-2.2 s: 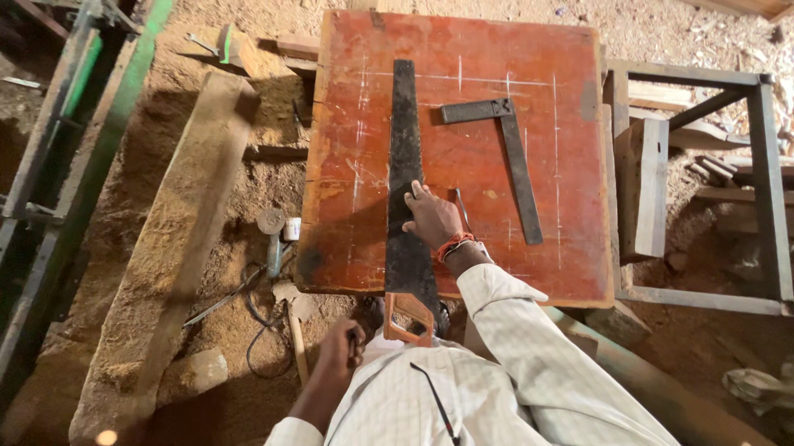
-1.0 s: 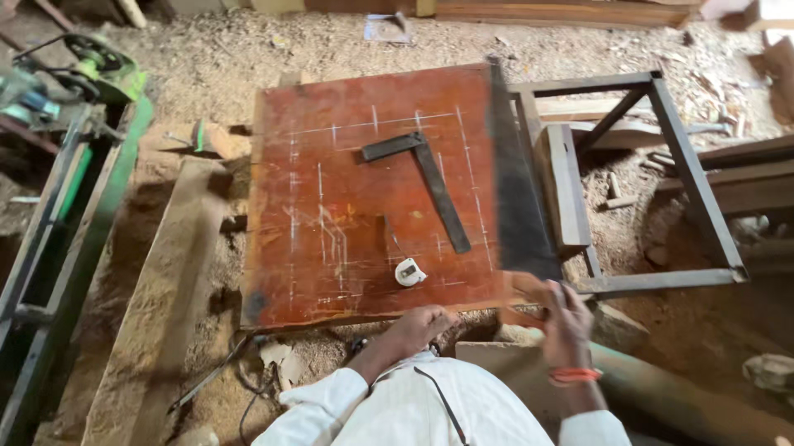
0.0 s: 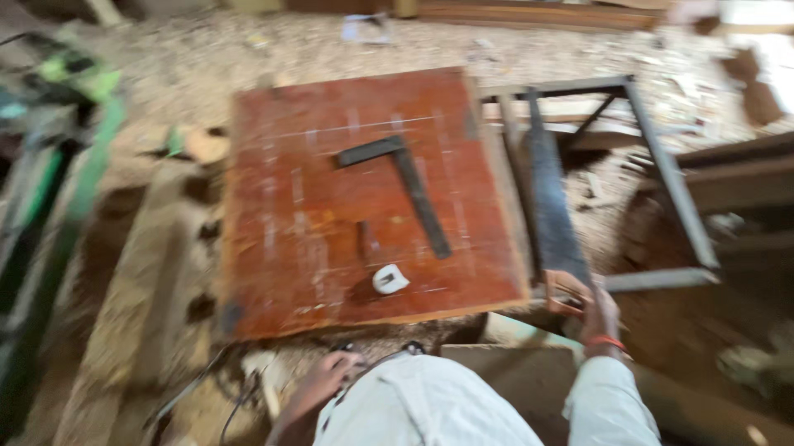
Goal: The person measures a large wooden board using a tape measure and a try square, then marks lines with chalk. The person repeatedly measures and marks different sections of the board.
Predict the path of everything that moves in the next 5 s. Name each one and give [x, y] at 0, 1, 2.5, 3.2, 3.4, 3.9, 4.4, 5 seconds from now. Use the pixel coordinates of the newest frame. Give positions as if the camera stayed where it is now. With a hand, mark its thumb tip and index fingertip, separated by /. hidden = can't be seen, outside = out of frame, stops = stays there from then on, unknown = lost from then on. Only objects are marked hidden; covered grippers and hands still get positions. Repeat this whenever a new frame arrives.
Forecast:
hand saw with wooden handle: [555, 221] [518, 196] [518, 196] [518, 196] hidden hidden hidden hidden
white and blue tape measure: [390, 280] [397, 272] [329, 344] [260, 355] [262, 346] [259, 340] stops
left hand: [352, 358]/[360, 360] [297, 327]/[304, 333] [247, 216]/[247, 220] [270, 118]/[270, 116] [263, 108]/[264, 105] stops
right hand: [595, 275]/[584, 281] [382, 288]/[363, 267] [296, 341]/[305, 334] [236, 318]/[249, 318] [241, 313]/[251, 313] [235, 307]/[243, 312] [238, 305]/[244, 309] [242, 308]/[247, 311]

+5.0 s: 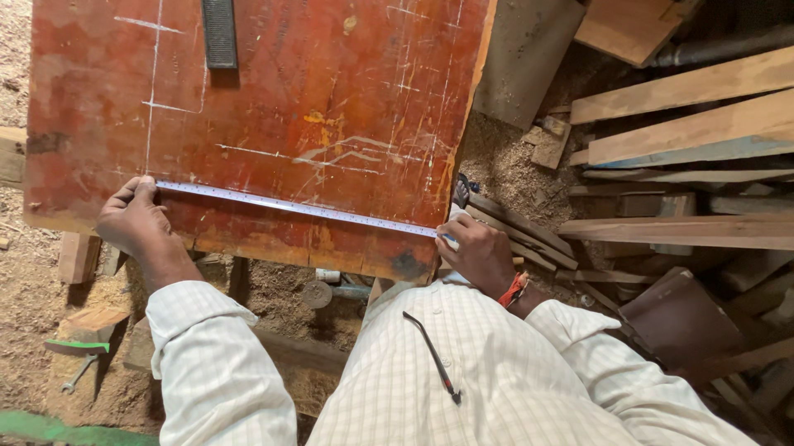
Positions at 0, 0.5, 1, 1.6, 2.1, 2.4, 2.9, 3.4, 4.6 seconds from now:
small white chalk piece: hidden hidden hidden hidden hidden hidden hidden [190, 247] [279, 199]
left hand: [148, 177]/[145, 177] [164, 175]/[163, 176] [155, 193]/[154, 190] [137, 181]/[133, 175] [145, 183]/[140, 176] [145, 182]/[143, 176] [146, 182]/[144, 181] [193, 240]/[168, 228] [286, 193]/[286, 191]

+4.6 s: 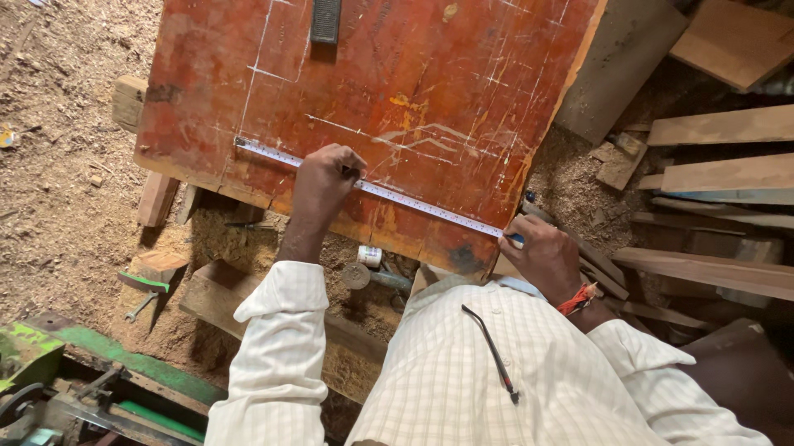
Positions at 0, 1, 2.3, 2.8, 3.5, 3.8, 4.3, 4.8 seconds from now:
white and blue tape measure: [516, 237] [523, 238] [523, 241] [332, 247] [287, 175] stops
left hand: [360, 168]/[361, 165] [325, 256]/[332, 262] [492, 216]/[510, 217] [357, 241]/[352, 243] [326, 174]/[320, 170] [326, 178]/[325, 172] stops
right hand: [500, 237]/[510, 234] [502, 245]/[507, 234] [459, 194]/[484, 213] [422, 206]/[409, 188] [409, 193]/[415, 193] [407, 193]/[412, 193] [408, 195]/[412, 193] [418, 197]/[418, 196]

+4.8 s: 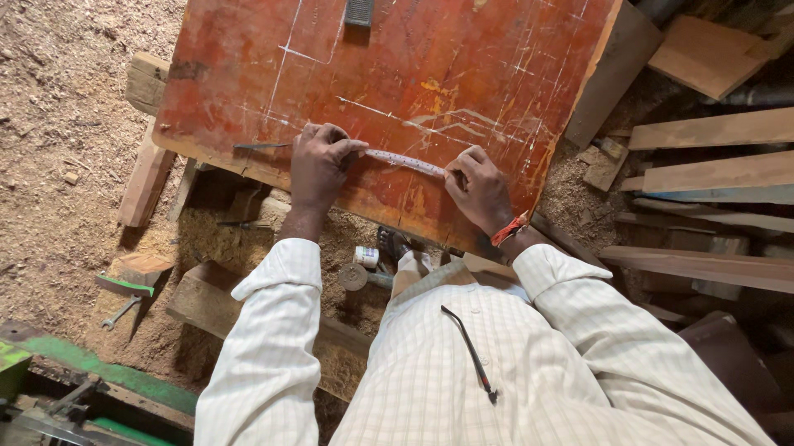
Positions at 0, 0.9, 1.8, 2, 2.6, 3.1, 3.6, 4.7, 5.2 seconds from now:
white and blue tape measure: [325, 146] [326, 147] [327, 143] [327, 142] [301, 145] [253, 115] [259, 119] [262, 115] [254, 117]
small white chalk piece: hidden hidden [458, 182] [456, 185] [489, 182] [458, 185] [433, 192] [332, 141] [341, 145]
left hand: [361, 153]/[362, 146] [356, 154]/[359, 146] [353, 154]/[360, 145] [354, 154]/[360, 144] [336, 148]/[339, 141] [291, 124]/[293, 119] [291, 129]/[297, 120] [296, 122]/[300, 120] [292, 120]/[292, 117]
right hand: [450, 173]/[451, 172] [484, 145]/[486, 156] [461, 186]/[465, 183] [458, 188]/[464, 185] [490, 187]/[491, 184] [464, 193]/[464, 186] [437, 196]/[439, 189] [333, 143]/[345, 144] [348, 150]/[354, 150]

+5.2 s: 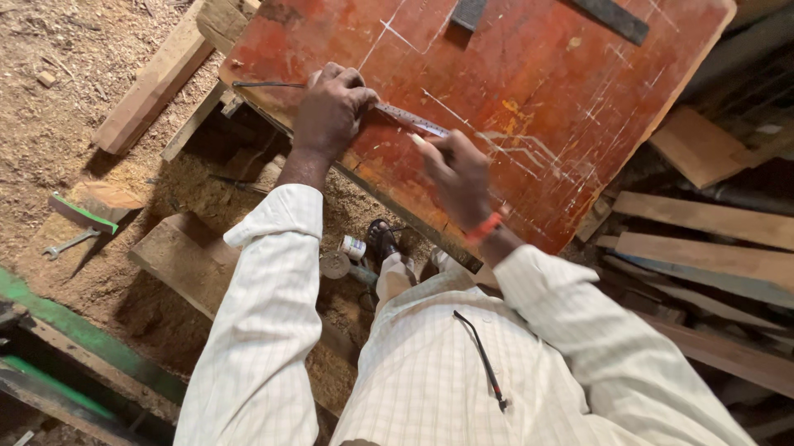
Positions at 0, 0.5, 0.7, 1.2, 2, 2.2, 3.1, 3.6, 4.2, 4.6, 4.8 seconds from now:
white and blue tape measure: [337, 90] [352, 197] [415, 261] [507, 280] [564, 217] [577, 199] outside outside outside stops
black metal try square: [602, 12] [602, 12] [602, 12] [602, 12] [602, 12] [602, 12] [602, 12] [602, 12] outside outside outside
small white chalk piece: [418, 140] [622, 223] [622, 222] [662, 182] hidden hidden hidden hidden hidden hidden hidden
left hand: [373, 104]/[374, 101] [344, 157]/[345, 156] [403, 222]/[421, 220] [508, 255]/[499, 242] [546, 185]/[537, 177] [565, 167]/[530, 154] [547, 190]/[531, 184] [540, 191]/[522, 185] [549, 186]/[532, 180] [546, 195]/[529, 190] [548, 191]/[531, 187]
right hand: [425, 146]/[428, 148] [629, 224]/[631, 214] [630, 227]/[629, 216] [670, 186]/[659, 177] [619, 196]/[615, 206] [578, 212]/[566, 209] outside outside [533, 34]/[529, 1] [537, 16]/[542, 4] [537, 23]/[537, 8]

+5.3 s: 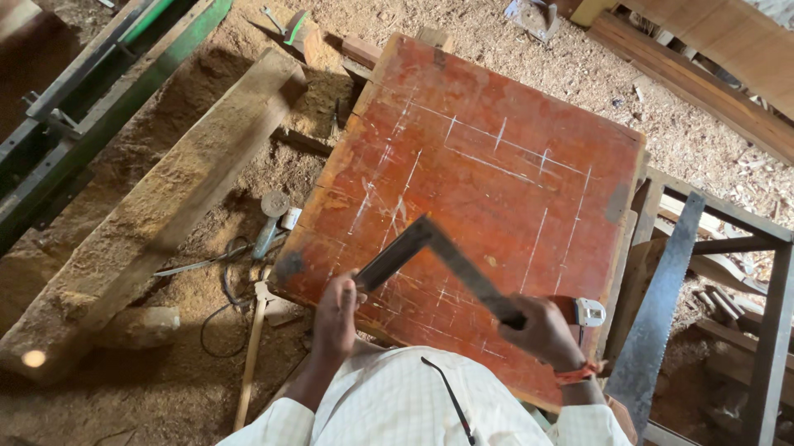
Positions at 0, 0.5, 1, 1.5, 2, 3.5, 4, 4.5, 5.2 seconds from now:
black metal try square: [447, 251] [352, 252] [311, 228] [306, 226] [303, 221] [295, 217] [320, 127] [329, 120] [319, 112]
small white chalk piece: hidden hidden [460, 279] [446, 262] [408, 258] [446, 230] [447, 260] [411, 196] [363, 119]
left hand: [350, 284]/[355, 271] [324, 262]/[297, 255] [276, 230]/[244, 219] [271, 229]/[242, 212] [269, 227]/[237, 206] [262, 217]/[237, 204] [286, 129]/[266, 131] [294, 128]/[266, 121] [291, 124]/[265, 114]
right hand: [502, 325]/[508, 311] [425, 306]/[428, 283] [460, 277]/[455, 278] [449, 258]/[442, 258] [415, 252]/[409, 255] [451, 239]/[451, 229] [447, 266]/[449, 260] [411, 199]/[416, 198] [365, 121]/[372, 121]

